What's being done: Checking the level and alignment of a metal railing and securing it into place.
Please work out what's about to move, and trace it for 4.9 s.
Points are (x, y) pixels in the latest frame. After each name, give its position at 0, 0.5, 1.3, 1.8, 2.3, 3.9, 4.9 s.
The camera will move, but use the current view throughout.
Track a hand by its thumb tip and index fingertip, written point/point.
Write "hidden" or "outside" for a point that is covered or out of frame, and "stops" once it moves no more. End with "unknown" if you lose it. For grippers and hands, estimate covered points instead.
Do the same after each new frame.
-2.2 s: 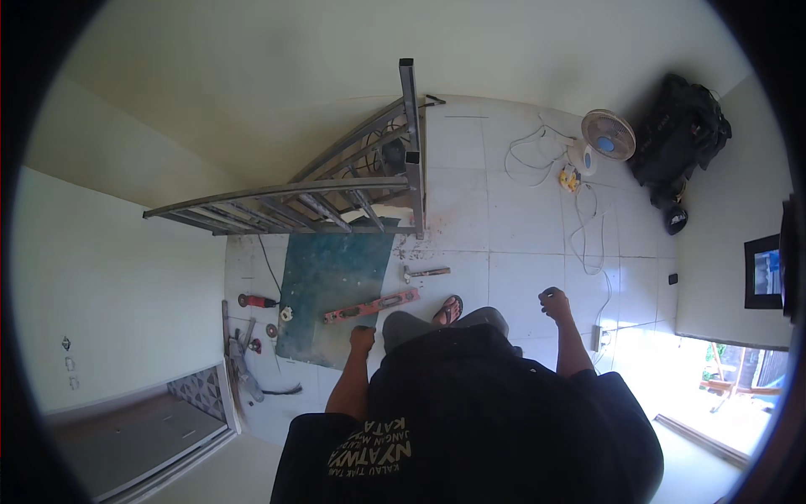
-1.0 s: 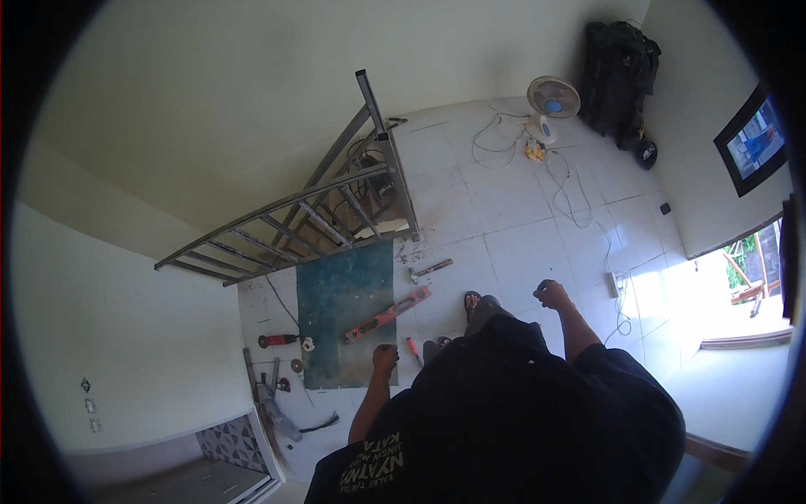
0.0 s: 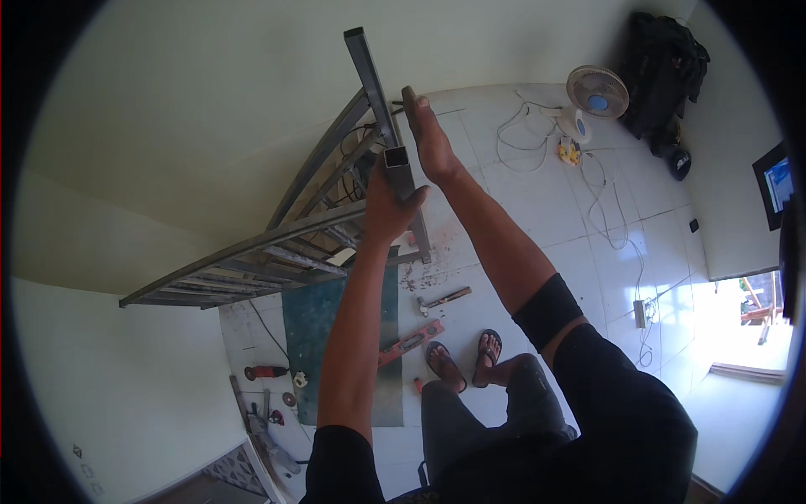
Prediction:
left hand: (422, 192)/(394, 159) (418, 192)/(398, 179) (420, 204)/(405, 190) (420, 214)/(406, 191) (353, 285)/(333, 262) (393, 386)/(393, 388) (408, 412)/(413, 412)
right hand: (422, 98)/(400, 93) (403, 99)/(375, 99) (404, 115)/(382, 109) (465, 163)/(459, 160) (554, 406)/(560, 402) (578, 345)/(579, 340) (553, 295)/(552, 288)

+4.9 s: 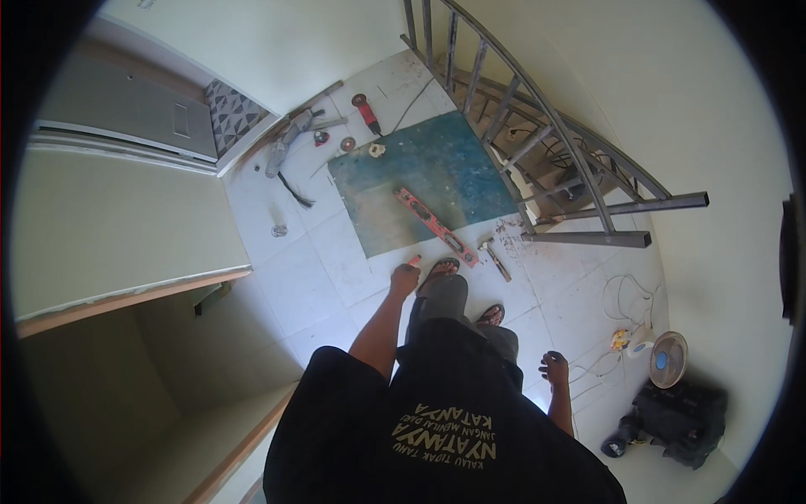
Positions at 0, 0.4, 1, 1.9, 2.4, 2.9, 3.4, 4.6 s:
grey metal railing panel: (506, 107) (506, 107) (506, 107) (506, 107) (525, 91) (525, 90) hidden (519, 96)
red spirit level: (436, 226) (436, 226) (427, 214) (548, 251) (604, 241) (608, 240) (608, 240) (553, 272)
left hand: (420, 268)/(418, 272) (465, 287)/(459, 285) (493, 299)/(490, 287) (543, 260)/(549, 242) (627, 234)/(623, 209) (617, 241)/(623, 211) unknown
right hand: (546, 356)/(547, 354) (543, 345)/(546, 338) (443, 240)/(450, 228) (523, 266)/(538, 257) (592, 243)/(604, 241) (588, 239)/(606, 238) (589, 240)/(604, 238) (553, 269)/(567, 260)

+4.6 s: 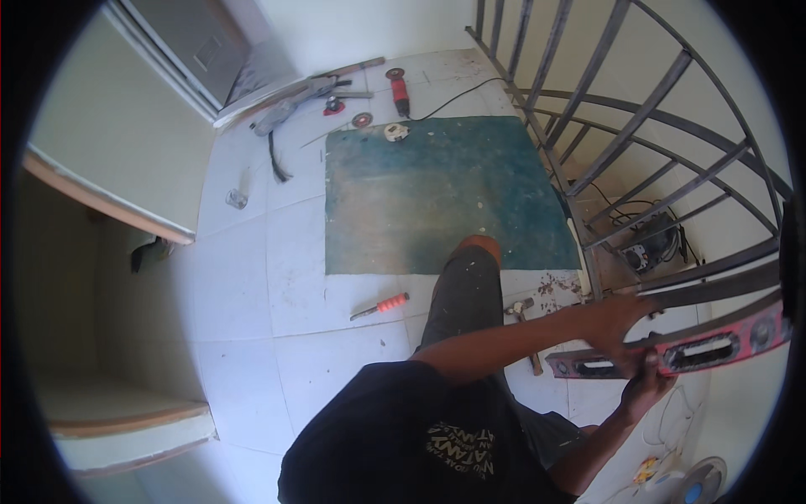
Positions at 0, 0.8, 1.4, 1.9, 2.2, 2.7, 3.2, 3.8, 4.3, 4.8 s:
grey metal railing panel: (604, 82) (604, 82) (604, 82) (604, 82) (604, 82) (604, 82) (604, 82) (604, 82) (639, 140) (619, 123)
red spirit level: (655, 357) (412, 213) (400, 225) (393, 225) stops
chisel with orange-red handle: (383, 306) (383, 306) (383, 306) (386, 306) (381, 302) (393, 258) (406, 246) (403, 258) stops
left hand: (635, 368)/(668, 304) (406, 240)/(394, 223) (385, 259)/(377, 236) (403, 323)/(396, 300) (391, 305)/(387, 295) (405, 257)/(403, 251) (412, 245)/(398, 229) (675, 207)/(684, 170) unknown
right hand: (652, 353)/(670, 338) (550, 351)/(555, 348) (528, 366)/(542, 351) (525, 356)/(536, 342) (518, 357)/(532, 341) (514, 358)/(532, 339) (510, 352)/(528, 339) (516, 334)/(524, 329) (516, 327)/(518, 327) (519, 324)/(524, 321)

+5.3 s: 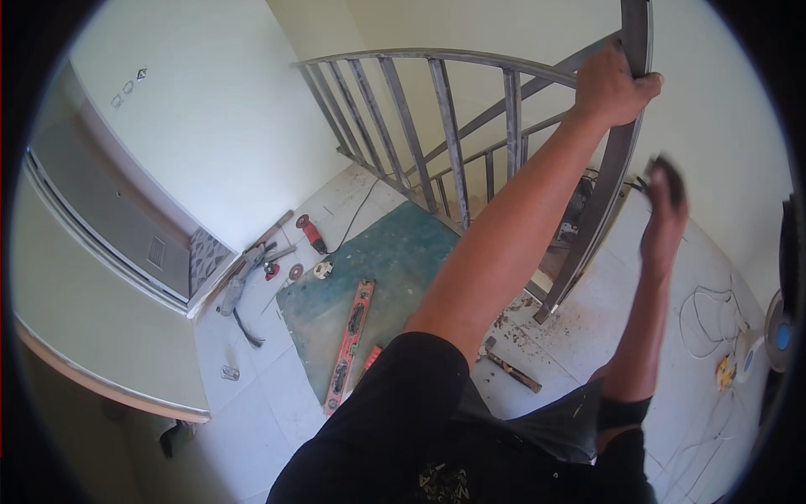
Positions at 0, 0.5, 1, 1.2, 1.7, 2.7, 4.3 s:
grey metal railing panel: (422, 132) (420, 132) (427, 145) (420, 148) (432, 164) (415, 190) (458, 208)
left hand: (662, 86)/(626, 61) (648, 98)/(629, 79) (654, 146)/(633, 112) (627, 142)/(610, 96) (496, 202)/(501, 226) (570, 145)/(584, 154) (534, 109)/(546, 118)
right hand: (655, 175)/(661, 162) (618, 30)/(609, 37) (642, 54)/(637, 47) (640, 81)/(647, 66) (635, 133)/(635, 116) (608, 272)/(600, 285) unknown

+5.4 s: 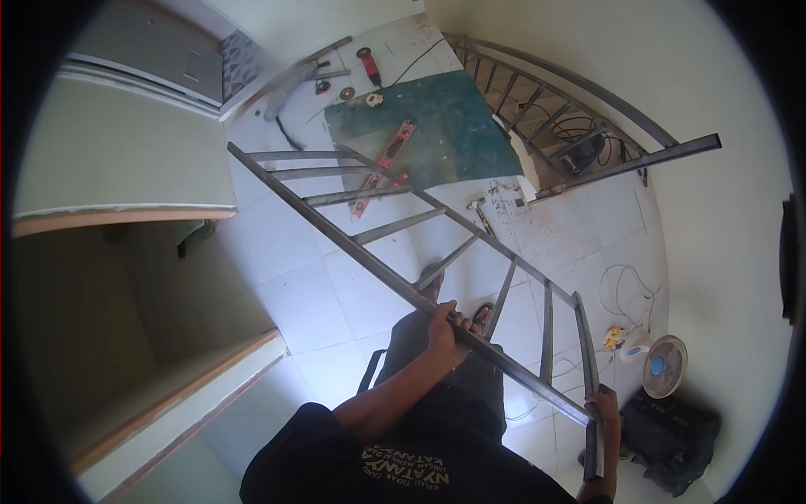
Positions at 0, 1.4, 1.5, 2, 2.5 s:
grey metal railing panel: (409, 229) (418, 339) (416, 340) (418, 332) (424, 309)
left hand: (455, 299)/(453, 316) (411, 389)/(413, 398) (410, 392)/(412, 399) (407, 385)/(408, 387) (425, 366)/(425, 367)
right hand: (590, 395)/(591, 393) (527, 414)/(540, 399) (521, 415)/(535, 400) (499, 408)/(512, 399) (506, 377)/(515, 376)

